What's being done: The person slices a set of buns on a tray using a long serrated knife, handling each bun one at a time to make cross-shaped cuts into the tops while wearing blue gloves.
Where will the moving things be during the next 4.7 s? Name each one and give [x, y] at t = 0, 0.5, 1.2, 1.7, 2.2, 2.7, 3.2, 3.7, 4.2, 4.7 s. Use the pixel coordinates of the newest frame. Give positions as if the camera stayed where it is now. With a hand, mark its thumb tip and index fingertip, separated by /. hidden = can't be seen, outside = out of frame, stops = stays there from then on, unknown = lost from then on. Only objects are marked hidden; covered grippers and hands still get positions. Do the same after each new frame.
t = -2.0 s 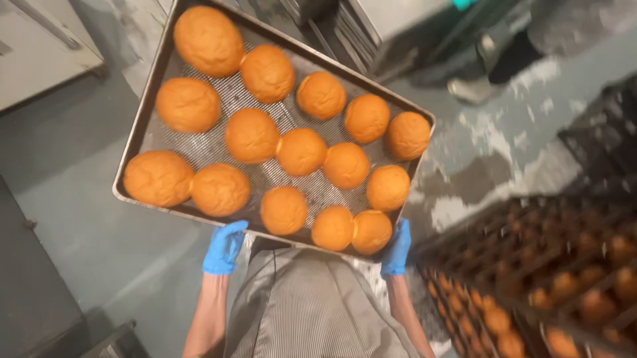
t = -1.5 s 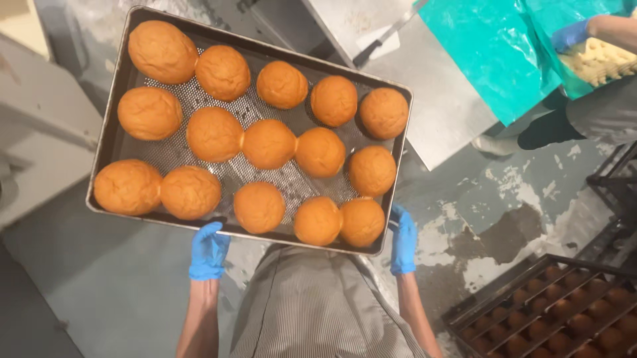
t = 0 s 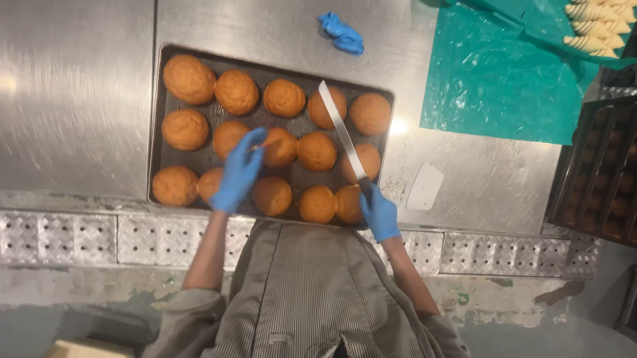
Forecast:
long serrated knife: [347, 144] [420, 146] [433, 144] [337, 114] [322, 137] [296, 126] [290, 136] [335, 114] [300, 108] [284, 81]
round golden bun: [327, 106] [328, 110] [321, 123] [324, 124] [303, 111] [284, 108] [269, 108] [281, 96] [285, 110] [286, 116]
left hand: [261, 148]/[261, 133] [343, 100]/[327, 84] [290, 85]/[317, 91] [295, 100]/[330, 82] [275, 93]/[309, 85] [252, 94]/[291, 69] [226, 89]/[269, 54] [228, 88]/[259, 63] [236, 88]/[272, 65] [237, 95]/[279, 75]
right hand: [363, 197]/[372, 185] [391, 195]/[394, 192] [389, 200]/[391, 189] [344, 204]/[342, 195] [338, 220]/[343, 211] [325, 207]/[327, 194] [324, 199]/[328, 190] [342, 200]/[343, 184] [323, 200]/[326, 186] [320, 186]/[322, 173]

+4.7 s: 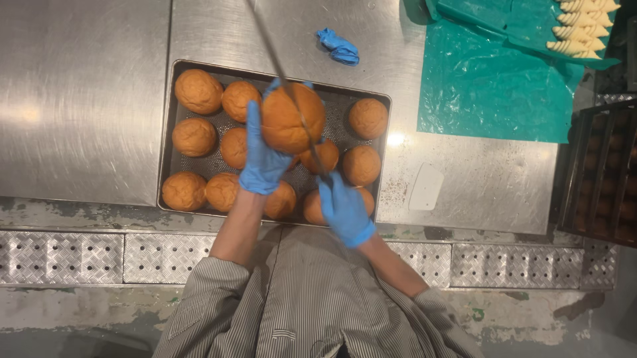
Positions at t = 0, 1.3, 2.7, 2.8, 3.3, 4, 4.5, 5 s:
long serrated knife: [292, 97] [317, 109] [268, 111] [270, 139] [363, 180] [396, 157] [387, 157] [386, 153]
round golden bun: [292, 117] [277, 110] [279, 129] [263, 122] [299, 92] [330, 117] stops
left hand: [249, 102]/[286, 85] [233, 103]/[255, 79] [238, 118]/[265, 98] [218, 110]/[248, 85] [271, 73]/[294, 72] [334, 150]/[321, 133] [330, 157]/[321, 140] [303, 100]/[286, 89]
right hand: [327, 191]/[329, 178] [333, 201]/[328, 194] [306, 191]/[314, 181] [309, 202]/[317, 193] [371, 232]/[376, 227] [393, 217]/[393, 214] [386, 217]/[388, 215] [386, 216]/[386, 214]

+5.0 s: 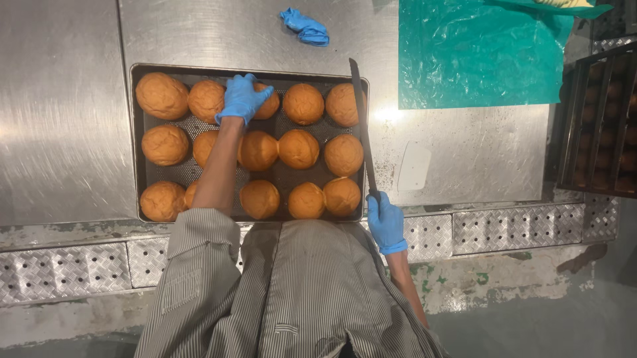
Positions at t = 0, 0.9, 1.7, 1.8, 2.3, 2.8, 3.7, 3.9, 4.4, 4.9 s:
long serrated knife: [364, 134] [360, 133] [305, 101] [297, 104] [283, 135] [276, 132] [298, 169] [282, 124] [279, 90] [271, 87]
round golden bun: [261, 101] [268, 113] [281, 116] [280, 117] [246, 112] [245, 113] [167, 95] [224, 101] [256, 120] [264, 129]
left hand: [273, 89]/[254, 79] [283, 128]/[267, 94] [248, 107]/[277, 83] [255, 110]/[279, 83] [224, 112]/[241, 72] [220, 113]/[246, 81] [124, 101]/[155, 60] [170, 104]/[207, 68] [216, 104]/[254, 76] [234, 112]/[266, 88]
right hand: [371, 199]/[371, 197] [369, 198]/[370, 195] [327, 191]/[325, 181] [320, 191]/[319, 181] [314, 210]/[318, 201] [310, 205]/[313, 197] [338, 225]/[340, 215] [322, 202]/[321, 193] [311, 181]/[309, 175] [304, 172]/[310, 160]

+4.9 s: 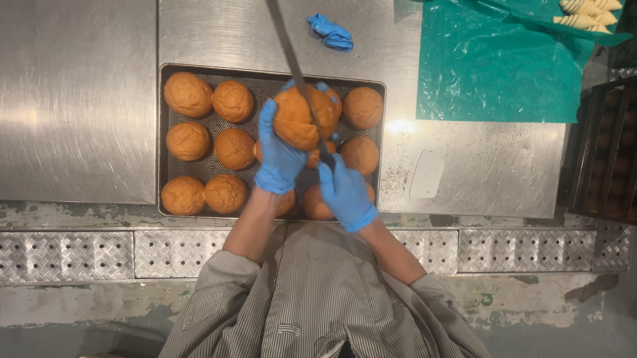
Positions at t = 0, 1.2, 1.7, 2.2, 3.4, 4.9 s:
long serrated knife: [301, 85] [303, 166] [316, 92] [301, 119] [280, 112] [423, 144]
round golden bun: [304, 117] [197, 72] [282, 96] [267, 91] [262, 93] [279, 102]
left hand: [268, 103]/[299, 83] [150, 79]/[176, 42] [244, 84]/[269, 62] [229, 82]/[251, 53] [224, 87]/[254, 62] [376, 99]/[358, 94]
right hand: [324, 170]/[331, 159] [346, 216]/[350, 208] [334, 189]/[334, 173] [332, 203]/[331, 195] [314, 189]/[317, 180] [422, 206]/[418, 203]

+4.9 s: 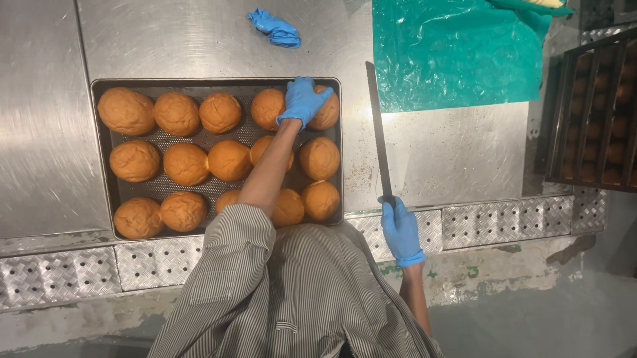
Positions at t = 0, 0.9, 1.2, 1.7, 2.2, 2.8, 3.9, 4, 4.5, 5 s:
long serrated knife: [380, 139] [380, 133] [339, 110] [297, 148] [273, 147] [287, 189] [263, 130] [264, 152] [254, 151] [256, 151]
round golden bun: [320, 107] [289, 97] [303, 108] [256, 97] [247, 114] [163, 108] [235, 127] [218, 120] [216, 116] [221, 118]
left hand: [331, 90]/[313, 85] [252, 80]/[296, 76] [260, 92]/[306, 75] [207, 99]/[241, 69] [191, 124]/[239, 93] [100, 122]/[140, 74] [169, 132]/[207, 90] [158, 128]/[196, 87] [169, 127]/[212, 94] [158, 124]/[204, 86]
right hand: [385, 205]/[382, 201] [379, 201]/[375, 194] [347, 197]/[344, 187] [326, 224]/[325, 213] [309, 220]/[309, 210] [329, 234]/[328, 224] [301, 224]/[299, 212] [307, 236]/[304, 223] [299, 229]/[297, 218] [301, 216]/[304, 204]

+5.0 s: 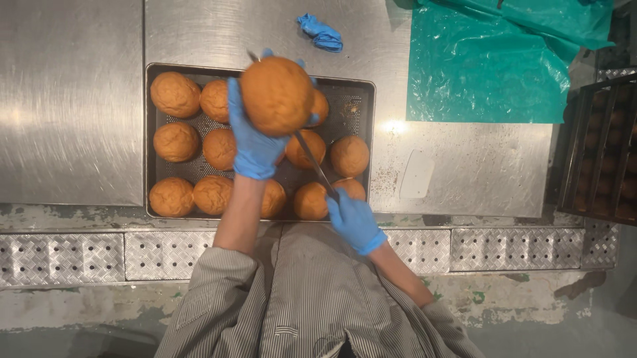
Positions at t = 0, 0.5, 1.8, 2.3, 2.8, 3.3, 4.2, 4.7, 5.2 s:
long serrated knife: [297, 135] [330, 124] [312, 98] [311, 105] [324, 144] [423, 152] [414, 149] [405, 149] [393, 148]
round golden bun: [277, 95] [270, 87] [298, 105] [301, 103] [298, 70] [358, 100] stops
round golden bun: [306, 149] [306, 149] [306, 149] [306, 149] [306, 149] [306, 149] [307, 146] [304, 168] [292, 188]
left hand: [230, 86]/[272, 61] [217, 93]/[244, 65] [250, 92]/[277, 63] [259, 95]/[291, 73] [258, 63]/[288, 42] [350, 81]/[346, 78] [339, 148]/[322, 139] [332, 157]/[320, 145] [295, 200]/[295, 180]
right hand: [330, 202]/[334, 191] [347, 203]/[345, 196] [336, 197]/[332, 181] [333, 203]/[330, 187] [349, 216]/[354, 209] [418, 221]/[410, 219] [413, 212]/[404, 212] [406, 212]/[398, 212] [399, 212]/[393, 211]

